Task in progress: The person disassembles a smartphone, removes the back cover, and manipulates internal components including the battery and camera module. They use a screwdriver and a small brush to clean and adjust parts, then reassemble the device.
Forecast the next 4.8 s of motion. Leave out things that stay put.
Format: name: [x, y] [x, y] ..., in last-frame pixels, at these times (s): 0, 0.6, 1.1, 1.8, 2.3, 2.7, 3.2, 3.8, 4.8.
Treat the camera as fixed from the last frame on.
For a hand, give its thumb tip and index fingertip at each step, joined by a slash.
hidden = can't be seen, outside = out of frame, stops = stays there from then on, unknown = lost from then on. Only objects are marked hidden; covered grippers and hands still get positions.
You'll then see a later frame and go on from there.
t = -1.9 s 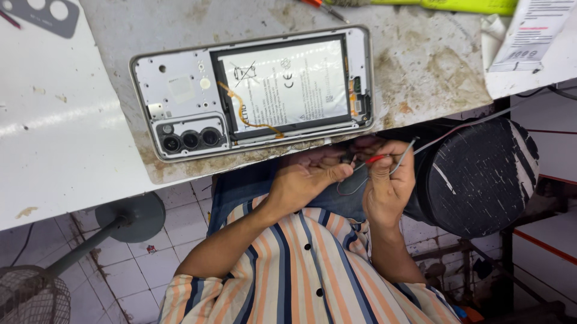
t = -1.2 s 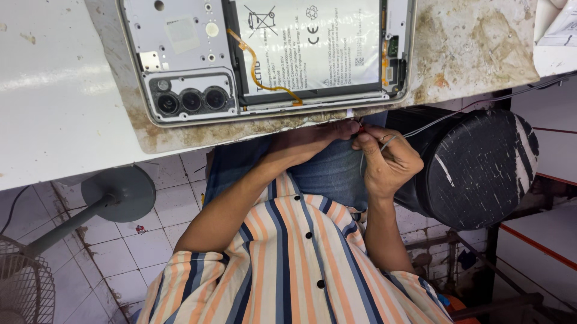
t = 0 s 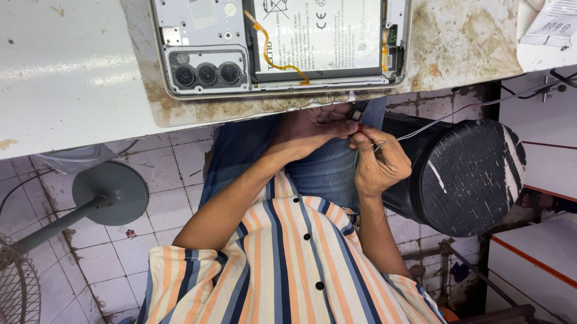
small black phone speaker module: [357, 112] [358, 112] [356, 111] [361, 114] [362, 114] [362, 114] [362, 114] [361, 114] [367, 154]
left hand: [355, 127]/[353, 110] [354, 130]/[354, 114] [355, 125]/[356, 109] [359, 128]/[353, 112] [361, 128]/[358, 117] [362, 128]/[354, 117] [363, 128]/[356, 116] [361, 128]/[358, 116] [364, 161]/[371, 144]
right hand: [357, 132]/[365, 126] [358, 130]/[364, 125] [387, 133]/[389, 123] [383, 117]/[391, 116] [383, 117]/[412, 120] [382, 117]/[408, 119] [382, 116]/[408, 119] [380, 116]/[406, 118] [378, 155]/[390, 144]

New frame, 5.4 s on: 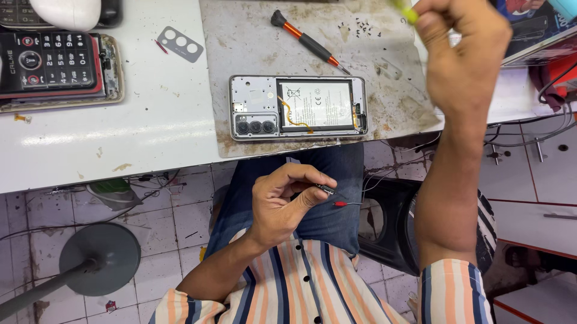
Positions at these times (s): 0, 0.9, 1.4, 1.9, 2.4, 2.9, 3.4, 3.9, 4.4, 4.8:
yellow-green toothbrush: [408, 14] [355, 214] [366, 221] [364, 215] [401, 224] [346, 219] [353, 220] [357, 217] [350, 218] [400, 196]
left hand: [325, 193]/[323, 180] [322, 190]/[321, 191] [326, 196]/[331, 196] [321, 197]/[327, 196] [303, 184]/[306, 185] [313, 197]/[312, 196] [318, 198]/[320, 198] [314, 200]/[317, 199] [309, 194]/[312, 194] [312, 273]/[323, 270]
right hand: [428, 22]/[428, 21] [343, 211]/[345, 209] [353, 214]/[357, 212] [354, 211]/[356, 210] [385, 210]/[388, 201] [349, 209]/[337, 211] [341, 212]/[335, 212] [348, 213]/[341, 215] [354, 208]/[342, 208] [403, 194]/[406, 192]

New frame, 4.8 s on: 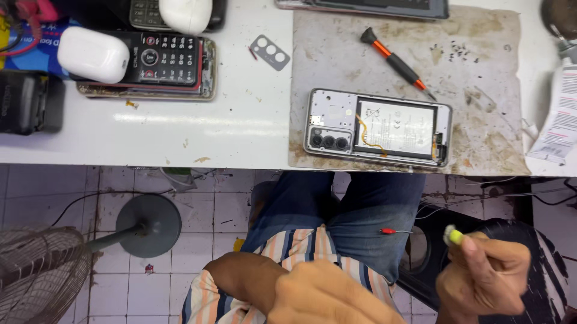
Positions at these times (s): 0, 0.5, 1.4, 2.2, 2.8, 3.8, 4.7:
silver smartphone without back cover: [379, 128] [379, 128] [379, 128] [379, 128] [366, 133] [374, 130] [374, 131]
small black phone speaker module: hidden [371, 225] [409, 204] [455, 231] [497, 165] [434, 145] [430, 147]
yellow-green toothbrush: [460, 239] [413, 244] outside hidden hidden hidden hidden
left hand: [366, 311]/[381, 314] [362, 216]/[363, 215] [380, 214]/[391, 211] [416, 173]/[445, 142] [418, 193]/[464, 108] [430, 182]/[480, 83] [428, 186]/[479, 87]
right hand: [469, 241]/[476, 242] [406, 242]/[397, 231] [506, 180]/[516, 153] [461, 235]/[469, 227] [515, 161]/[529, 146] [458, 135]/[454, 125] [448, 137]/[443, 123]

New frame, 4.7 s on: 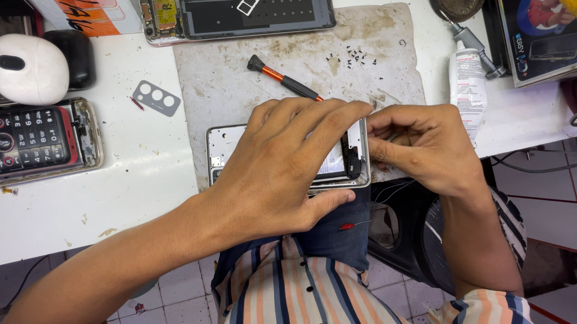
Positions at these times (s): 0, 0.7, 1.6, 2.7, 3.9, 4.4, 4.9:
silver smartphone without back cover: [288, 157] [292, 155] [290, 150] [289, 150] [297, 145] [298, 141] [291, 122]
left hand: [347, 206]/[363, 108] [350, 201]/[364, 109] [342, 201]/[341, 116] [276, 190]/[273, 128] [281, 198]/[276, 121] [259, 191]/[257, 138] [226, 134]/[246, 116]
right hand: [367, 142]/[361, 128] [361, 160]/[368, 134] [356, 187]/[359, 134] [350, 141]/[352, 105] [341, 186]/[325, 125] [339, 170]/[329, 126] [312, 115]/[317, 99]

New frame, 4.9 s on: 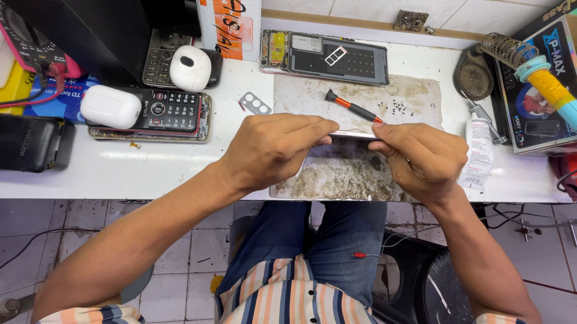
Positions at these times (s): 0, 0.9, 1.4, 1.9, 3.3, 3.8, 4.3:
silver smartphone without back cover: [347, 144] [342, 136] [327, 154] [328, 148] [388, 174] [395, 170] [377, 166]
left hand: [310, 137]/[333, 126] [308, 131]/[333, 122] [304, 147]/[310, 113] [292, 132]/[299, 100] [353, 173]/[373, 156] [323, 167]/[348, 154] [328, 164]/[346, 153]
right hand: [369, 139]/[378, 127] [366, 130]/[363, 122] [387, 152]/[385, 138] [391, 157]/[397, 141] [426, 171]/[440, 167] [457, 171]/[461, 172] [428, 170]/[457, 154]

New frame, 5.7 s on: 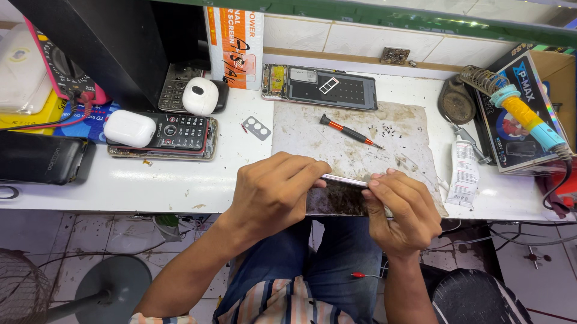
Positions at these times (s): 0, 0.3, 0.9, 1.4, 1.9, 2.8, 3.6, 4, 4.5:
silver smartphone without back cover: [347, 187] [345, 192] [336, 189] [330, 182] [338, 216] [329, 282] [326, 283] [324, 281] [318, 249]
left hand: [315, 177]/[324, 170] [301, 180]/[316, 171] [304, 177]/[314, 170] [309, 175]/[318, 165] [331, 202]/[327, 176] [332, 258]/[331, 238] [326, 251]/[328, 245] [325, 247]/[327, 241] [302, 205]/[310, 206]
right hand: [364, 186]/[374, 183] [353, 186]/[371, 185] [352, 190]/[370, 182] [335, 189]/[353, 174] [375, 222]/[357, 195] [364, 247]/[356, 234] [359, 245]/[351, 245] [359, 245]/[349, 240] [366, 227]/[342, 216]

